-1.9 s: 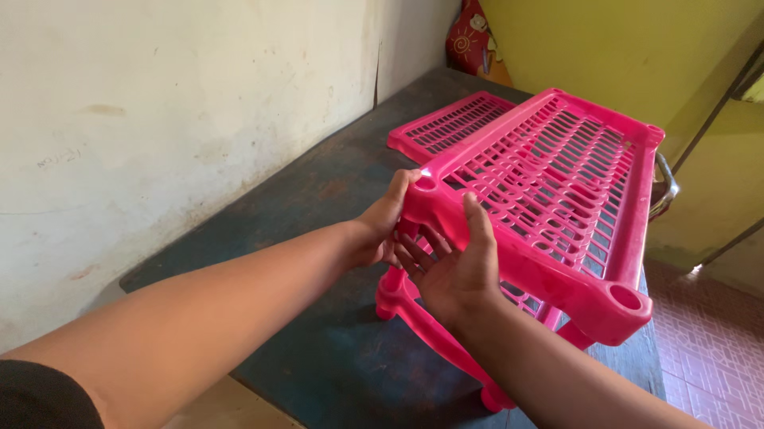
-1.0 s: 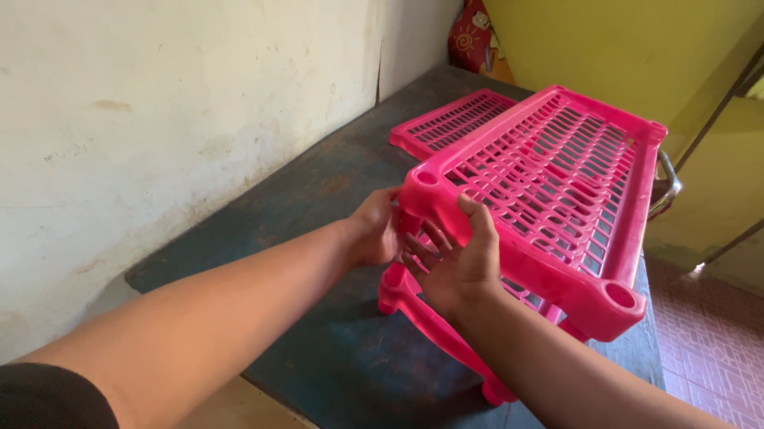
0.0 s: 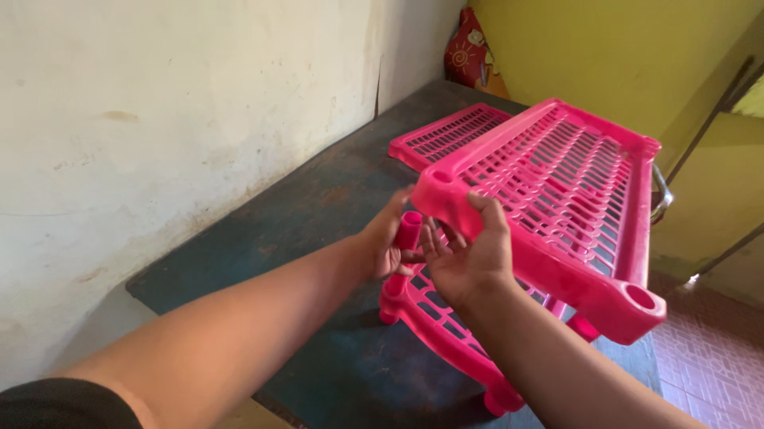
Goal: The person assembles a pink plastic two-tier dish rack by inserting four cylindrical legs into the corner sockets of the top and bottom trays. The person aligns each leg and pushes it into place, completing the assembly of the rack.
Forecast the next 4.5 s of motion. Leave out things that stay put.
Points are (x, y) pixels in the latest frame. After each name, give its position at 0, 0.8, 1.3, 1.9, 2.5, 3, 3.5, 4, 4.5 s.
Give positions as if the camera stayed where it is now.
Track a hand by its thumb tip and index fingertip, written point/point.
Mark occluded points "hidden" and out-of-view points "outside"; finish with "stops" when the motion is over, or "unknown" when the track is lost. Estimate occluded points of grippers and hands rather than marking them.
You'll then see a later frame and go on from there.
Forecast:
pink plastic two-tier dish rack: (552, 203) (541, 203) (541, 204) (537, 203) (537, 203) (529, 201) (541, 198) (551, 184) (535, 193)
left hand: (410, 188)/(434, 219) (422, 167)/(452, 226) (426, 185)/(449, 240) (424, 190)/(448, 224) (421, 132)/(404, 159) (427, 162)/(410, 161) (415, 177)/(442, 222) (412, 190)/(442, 220) (423, 198)/(439, 209)
right hand: (476, 198)/(444, 215) (458, 211)/(436, 235) (458, 204)/(423, 224) (446, 204)/(422, 217) (428, 217)/(415, 228) (405, 252)/(402, 246) (416, 198)/(426, 222) (426, 104)/(453, 131) (396, 192)/(424, 222)

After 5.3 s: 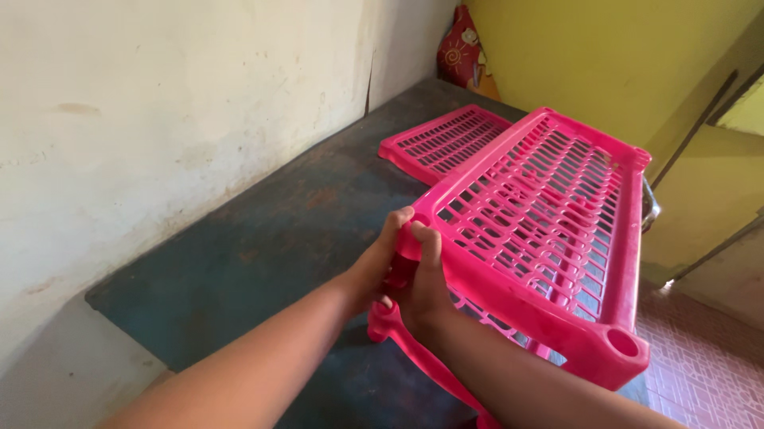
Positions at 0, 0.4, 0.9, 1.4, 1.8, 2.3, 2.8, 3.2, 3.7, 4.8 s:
left hand: (403, 212)/(427, 246) (397, 214)/(413, 225) (398, 217)/(411, 222) (399, 212)/(413, 235) (402, 218)/(416, 222) (401, 223)/(421, 230) (398, 216)/(420, 230) (408, 218)/(419, 231) (407, 218)/(418, 232) (405, 220)/(408, 233)

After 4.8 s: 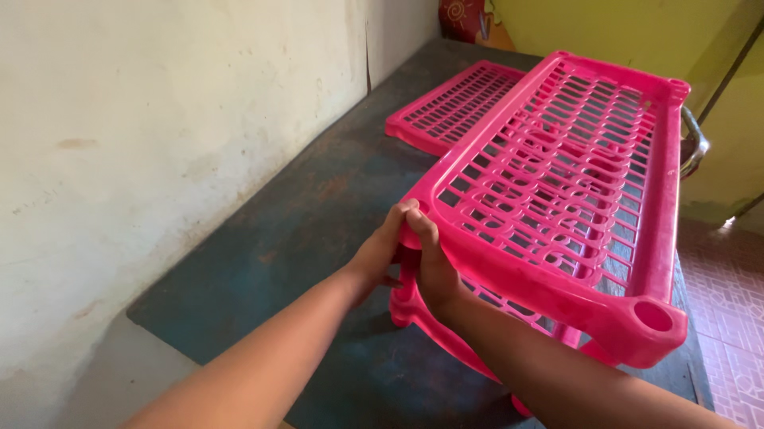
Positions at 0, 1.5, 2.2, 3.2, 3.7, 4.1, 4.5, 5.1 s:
pink plastic two-tier dish rack: (552, 185) (601, 209) (658, 214) (687, 217) (676, 221) (658, 218) (640, 208) (633, 212)
left hand: (406, 204)/(416, 214) (575, 322)/(563, 315) (667, 317)/(622, 314) (623, 305)/(617, 338) (680, 326)/(626, 323) (660, 334)/(623, 311) (632, 326)/(616, 321) (643, 333)/(608, 327)
right hand: (417, 212)/(390, 227) (606, 416)/(564, 404) (578, 353)/(557, 345) (677, 334)/(585, 319) (674, 318)/(578, 317) (662, 326)/(593, 317) (651, 313)/(580, 332) (659, 328)/(583, 334)

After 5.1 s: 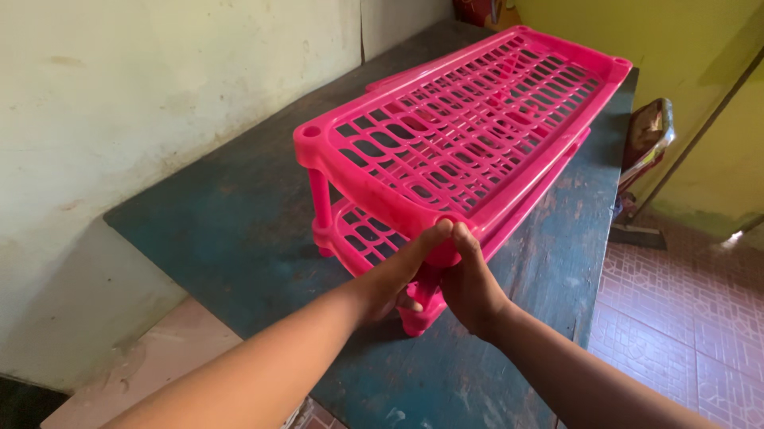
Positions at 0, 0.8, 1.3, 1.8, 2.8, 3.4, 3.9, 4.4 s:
pink plastic two-tier dish rack: (463, 137) (476, 139) (479, 129) (473, 125) (470, 131) (468, 133) (477, 130) (478, 131)
left hand: (443, 224)/(455, 239) (440, 222)/(361, 218) (458, 255)/(436, 201) (451, 261)/(425, 213) (431, 212)/(430, 257) (434, 211)/(442, 259) (442, 221)/(451, 243) (461, 227)/(435, 194)
right hand: (465, 227)/(421, 234) (482, 223)/(415, 226) (459, 235)/(461, 198) (450, 231)/(446, 220) (456, 222)/(428, 230) (450, 221)/(413, 227) (459, 216)/(436, 225) (418, 277)/(412, 265)

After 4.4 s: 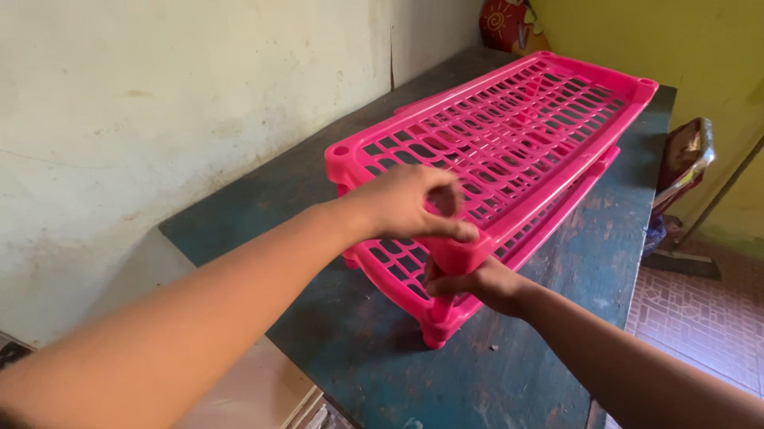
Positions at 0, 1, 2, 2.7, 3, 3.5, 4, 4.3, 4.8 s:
left hand: (472, 240)/(451, 211) (485, 258)/(460, 235) (452, 274)/(426, 225) (415, 237)/(413, 207) (417, 232)/(408, 203) (418, 235)/(409, 205) (435, 251)/(418, 213) (436, 250)/(418, 213) (451, 259)/(434, 225)
right hand: (435, 289)/(431, 278) (433, 281)/(428, 281) (429, 274)/(426, 264) (423, 277)/(428, 264) (423, 269)/(428, 259) (428, 260)/(439, 244) (424, 261)/(432, 251) (426, 254)/(437, 238) (421, 275)/(422, 273)

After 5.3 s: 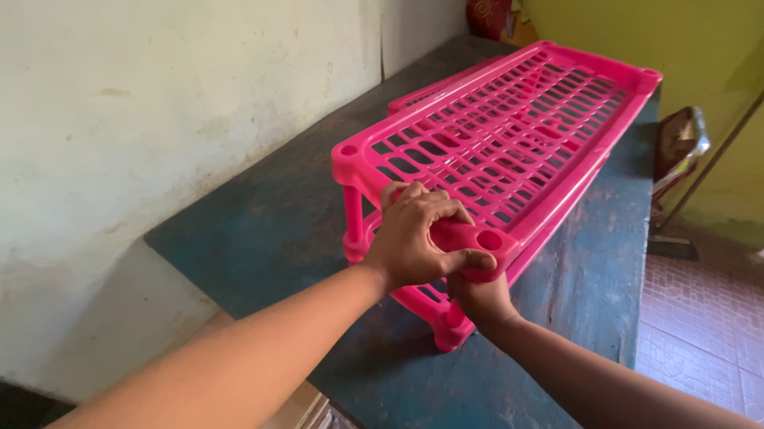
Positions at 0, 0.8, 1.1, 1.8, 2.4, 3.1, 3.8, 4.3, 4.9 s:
pink plastic two-tier dish rack: (499, 153) (497, 156) (500, 148) (472, 158) stops
left hand: (492, 274)/(462, 231) (475, 250)/(471, 223) (515, 236)/(508, 206) (621, 241)/(600, 185) (661, 195)/(638, 140) (738, 139)/(716, 103) (714, 93)/(704, 70) (695, 104)/(685, 85) (660, 124)/(641, 106)
right hand: (447, 266)/(450, 265) (484, 300)/(485, 282) (552, 272)/(551, 260) (625, 207)/(611, 181) (703, 161)/(679, 129) (747, 119)/(725, 98) (690, 90)/(678, 70) (642, 106)/(629, 89) (606, 146)/(591, 143)

